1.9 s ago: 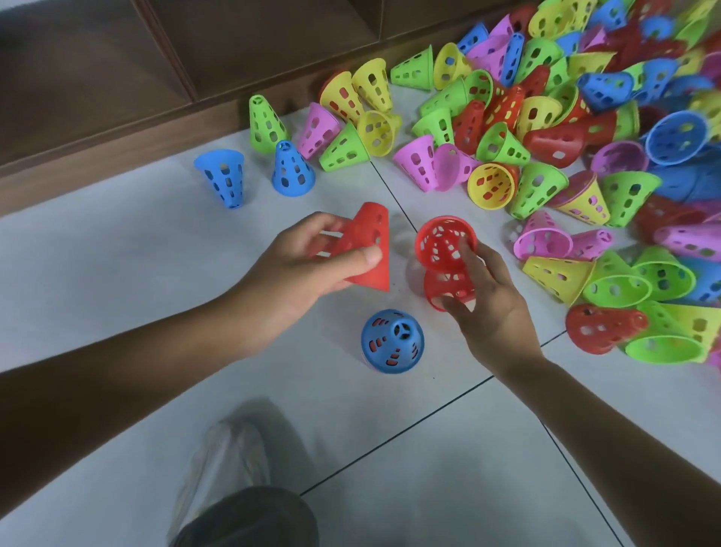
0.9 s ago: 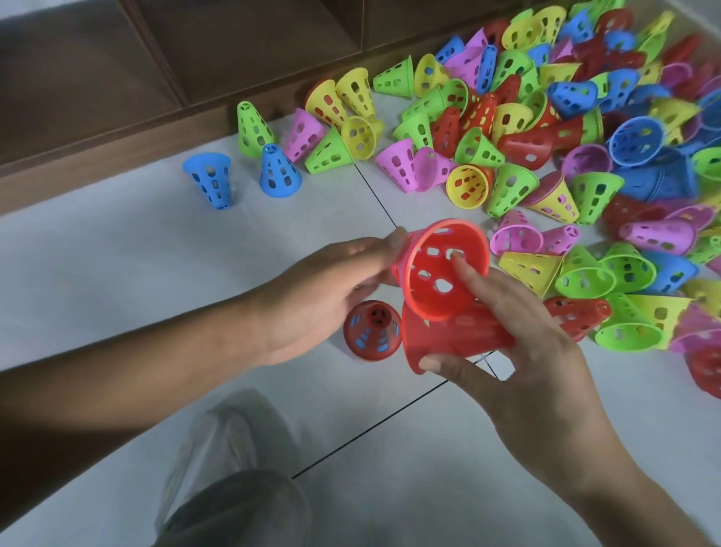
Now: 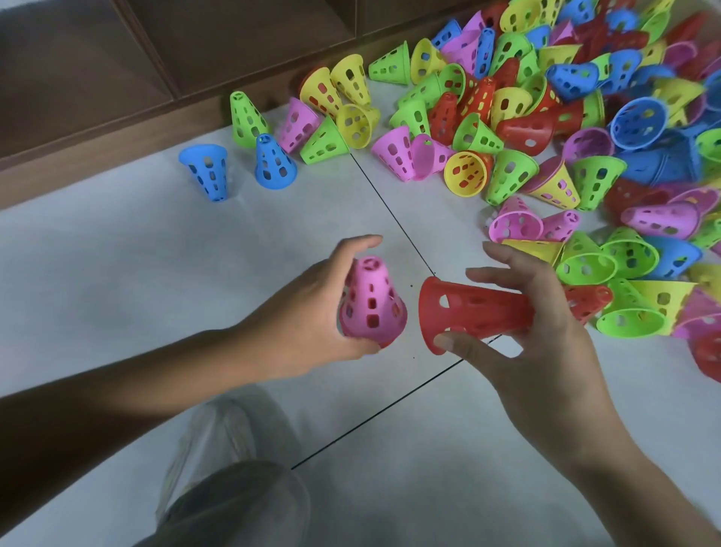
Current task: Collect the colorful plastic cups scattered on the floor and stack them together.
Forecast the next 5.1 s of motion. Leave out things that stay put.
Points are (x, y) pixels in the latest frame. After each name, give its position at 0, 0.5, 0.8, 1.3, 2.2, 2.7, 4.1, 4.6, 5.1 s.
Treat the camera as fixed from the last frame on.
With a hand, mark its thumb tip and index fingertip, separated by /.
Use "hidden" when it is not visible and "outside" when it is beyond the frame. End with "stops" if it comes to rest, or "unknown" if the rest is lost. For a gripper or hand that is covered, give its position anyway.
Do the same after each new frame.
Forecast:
nested pink and red cups: (372, 302) (349, 334) hidden hidden hidden hidden hidden hidden hidden
red plastic cup: (473, 312) (378, 308) (368, 313) (316, 218) (304, 186) (304, 186) (304, 186) (304, 186) hidden
blue plastic cup: (206, 170) (206, 170) (206, 170) (206, 170) (217, 154) (237, 126) hidden (246, 151) (295, 165)
green plastic cup: (324, 142) (324, 142) (324, 142) (324, 142) (324, 142) (324, 137) (355, 122) (371, 133) (390, 127)
yellow plastic cup: (356, 125) (356, 125) (356, 125) (356, 125) (356, 125) (349, 114) (388, 105) (411, 128) (432, 125)
left hand: (380, 351)/(382, 239) (316, 317)/(326, 266) (270, 256)/(274, 232) (225, 187)/(222, 156) (222, 154)/(221, 136) (221, 126)/(222, 125) (291, 196)/(263, 161) (262, 183)/(245, 164) (309, 193)/(299, 156)
right hand: (438, 348)/(480, 255) (365, 335)/(374, 258) (340, 336)/(363, 285) (297, 235)/(311, 198) (332, 131)/(349, 115) (337, 125)/(347, 128) (380, 125)/(383, 135) (396, 138)/(396, 149) (419, 130)/(415, 144)

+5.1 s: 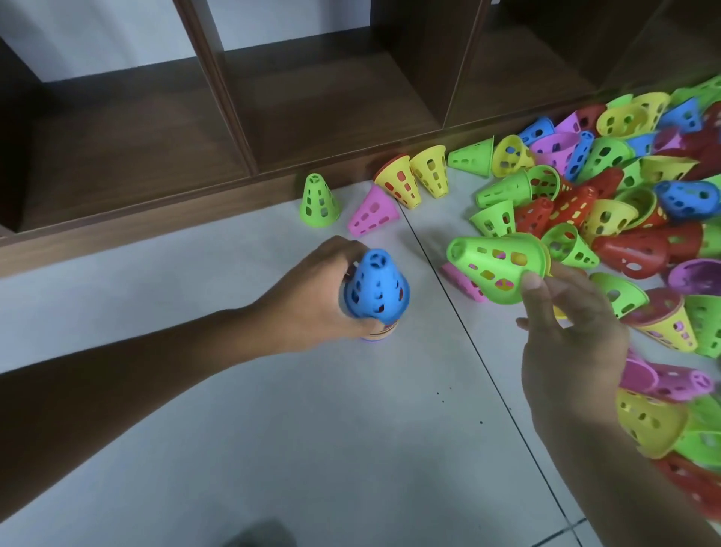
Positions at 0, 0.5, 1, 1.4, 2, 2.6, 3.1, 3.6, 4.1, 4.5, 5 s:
blue plastic cup: (376, 288) (381, 307) (381, 307) (381, 307) (381, 307) hidden hidden hidden hidden hidden hidden
green plastic cup: (499, 265) (532, 222) hidden hidden (384, 252) (364, 284) hidden hidden hidden hidden hidden
yellow plastic cup: (546, 265) (677, 253) hidden outside (566, 315) (454, 253) (369, 290) (375, 292) stops
green plastic cup: (318, 201) (318, 201) (318, 201) (318, 201) (318, 201) (318, 201) (318, 201) (318, 201) (318, 201) (316, 192) (315, 182)
pink plastic cup: (462, 281) (462, 281) (462, 281) (462, 281) (462, 281) (462, 281) (462, 281) (462, 281) (462, 281) (475, 258) (478, 259)
left hand: (389, 325)/(379, 270) (532, 322)/(533, 165) unknown
right hand: (536, 275)/(521, 280) (599, 256)/(552, 250) unknown

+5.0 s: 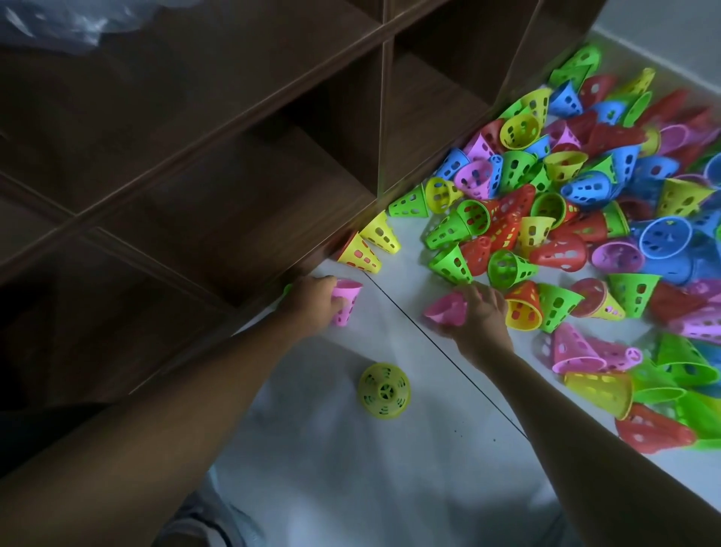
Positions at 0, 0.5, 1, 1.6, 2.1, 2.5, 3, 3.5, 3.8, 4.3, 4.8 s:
green plastic cup: (287, 290) (299, 327) (264, 407) (322, 383) (400, 374) (405, 413) (384, 428) (384, 428) (384, 428) hidden hidden
pink plastic cup: (345, 301) (354, 291) (346, 413) (389, 449) (395, 475) (395, 475) hidden hidden hidden hidden hidden
pink plastic cup: (447, 309) (465, 303) (481, 340) (519, 392) (513, 396) (515, 397) (457, 388) (412, 402) (383, 382) (378, 477) (378, 477)
pink plastic cup: hidden hidden hidden hidden hidden hidden (474, 358) (471, 341) (482, 362) (467, 365) (395, 375)
left hand: (343, 295)/(332, 287) (375, 323)/(334, 291) (338, 456)/(342, 366) (410, 424)/(360, 373) (403, 405)/(415, 383) (402, 440)/(420, 418) (474, 431)/(444, 348) (445, 383)/(416, 329) (421, 418)/(380, 347) (379, 412)/(376, 348) (347, 397)/(345, 367)
right hand: (425, 324)/(447, 300) (448, 323)/(459, 293) (460, 366)/(490, 305) (492, 412)/(529, 353) (488, 413)/(520, 362) (489, 411)/(519, 361) (426, 410)/(460, 335) (439, 400)/(473, 341) (462, 397)/(501, 355) (455, 410)/(489, 366) (398, 421)/(399, 363)

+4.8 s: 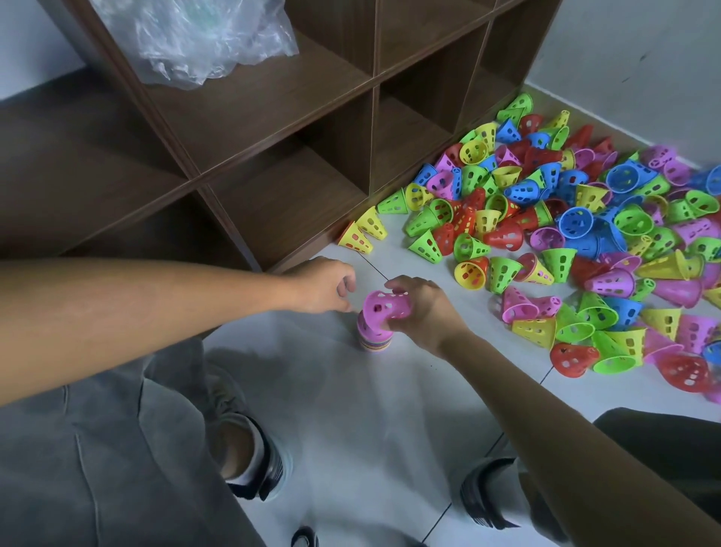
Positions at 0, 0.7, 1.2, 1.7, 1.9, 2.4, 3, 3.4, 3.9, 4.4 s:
pink plastic cup: (384, 310) (376, 330) (376, 330) (376, 330) (376, 330) (376, 330) (376, 330) (376, 330) (376, 330) hidden
nested yellow and red cups: (355, 238) (355, 238) (358, 229) (356, 234) (349, 236) (351, 242) (373, 259) (387, 305) (375, 319) (375, 319)
yellow plastic cup: (372, 223) (372, 223) (372, 223) (373, 221) (375, 230) (383, 229) (433, 248) (443, 276) (436, 295) (391, 305)
left hand: (353, 307)/(351, 290) (351, 249)/(347, 243) (356, 246)/(355, 224) (351, 249)/(350, 235) (346, 255)/(344, 241) (332, 252)/(335, 241) (344, 253)/(356, 252) (361, 296)/(370, 294) (349, 298)/(352, 296) (340, 296)/(345, 293)
right hand: (386, 323)/(387, 288) (394, 288)/(395, 258) (382, 233)/(383, 208) (368, 233)/(374, 211) (367, 238)/(381, 223) (375, 237)/(387, 209) (417, 256)/(437, 226) (427, 284)/(446, 251) (422, 304)/(434, 268) (383, 324)/(384, 277)

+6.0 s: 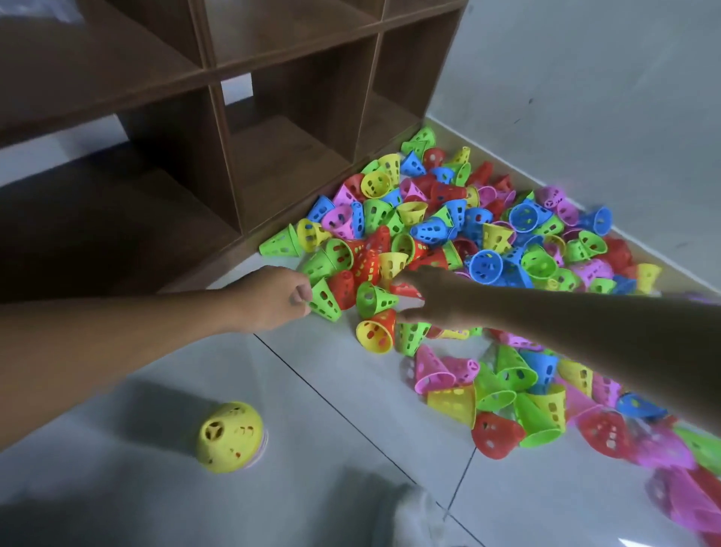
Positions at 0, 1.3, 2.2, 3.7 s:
green plastic cup: (323, 300) (274, 317) (212, 421) (190, 454)
nested red and yellow cups: (376, 332) (352, 342) (295, 380) (187, 363)
green plastic cup: (375, 300) (352, 301) (306, 326) (257, 298)
green plastic cup: (412, 336) (373, 329) (325, 376) (245, 379)
left hand: (308, 307)/(308, 302) (253, 308)/(247, 307) (169, 414)/(181, 418) (182, 389)/(178, 351)
right hand: (395, 322)/(397, 289) (363, 334)/(367, 315) (312, 372)/(315, 343) (251, 348)/(259, 318)

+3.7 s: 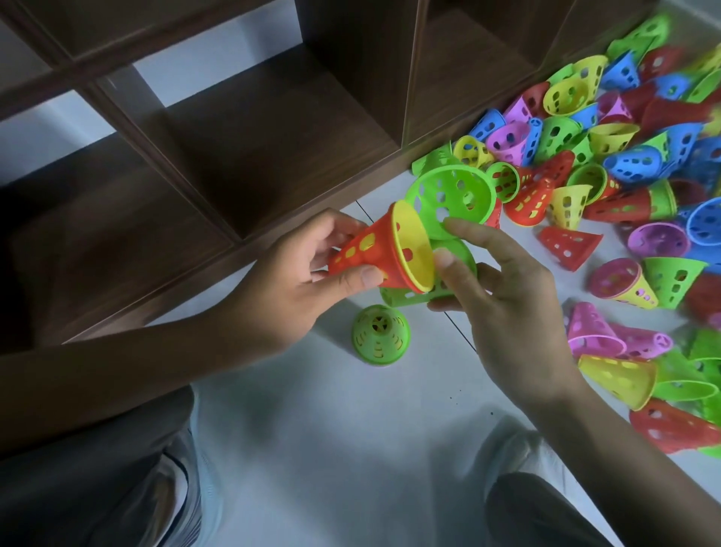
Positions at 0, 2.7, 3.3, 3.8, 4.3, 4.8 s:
green plastic cup: (451, 200) (369, 339) hidden hidden hidden hidden
green plastic cup: (434, 280) (418, 313) (378, 332) stops
yellow plastic cup: (569, 205) (569, 205) (569, 205) (569, 205) (569, 205) (557, 195)
left hand: (381, 273)/(376, 237) (390, 341)/(392, 251) (378, 345)/(386, 305) (421, 276)/(414, 259) (493, 200)/(479, 190) (492, 219)/(502, 191)
right hand: (443, 249)/(447, 222) (451, 295)/(423, 283) (479, 303)/(462, 295) (510, 298)/(499, 290) (550, 227)/(558, 212) (532, 199)/(542, 179)

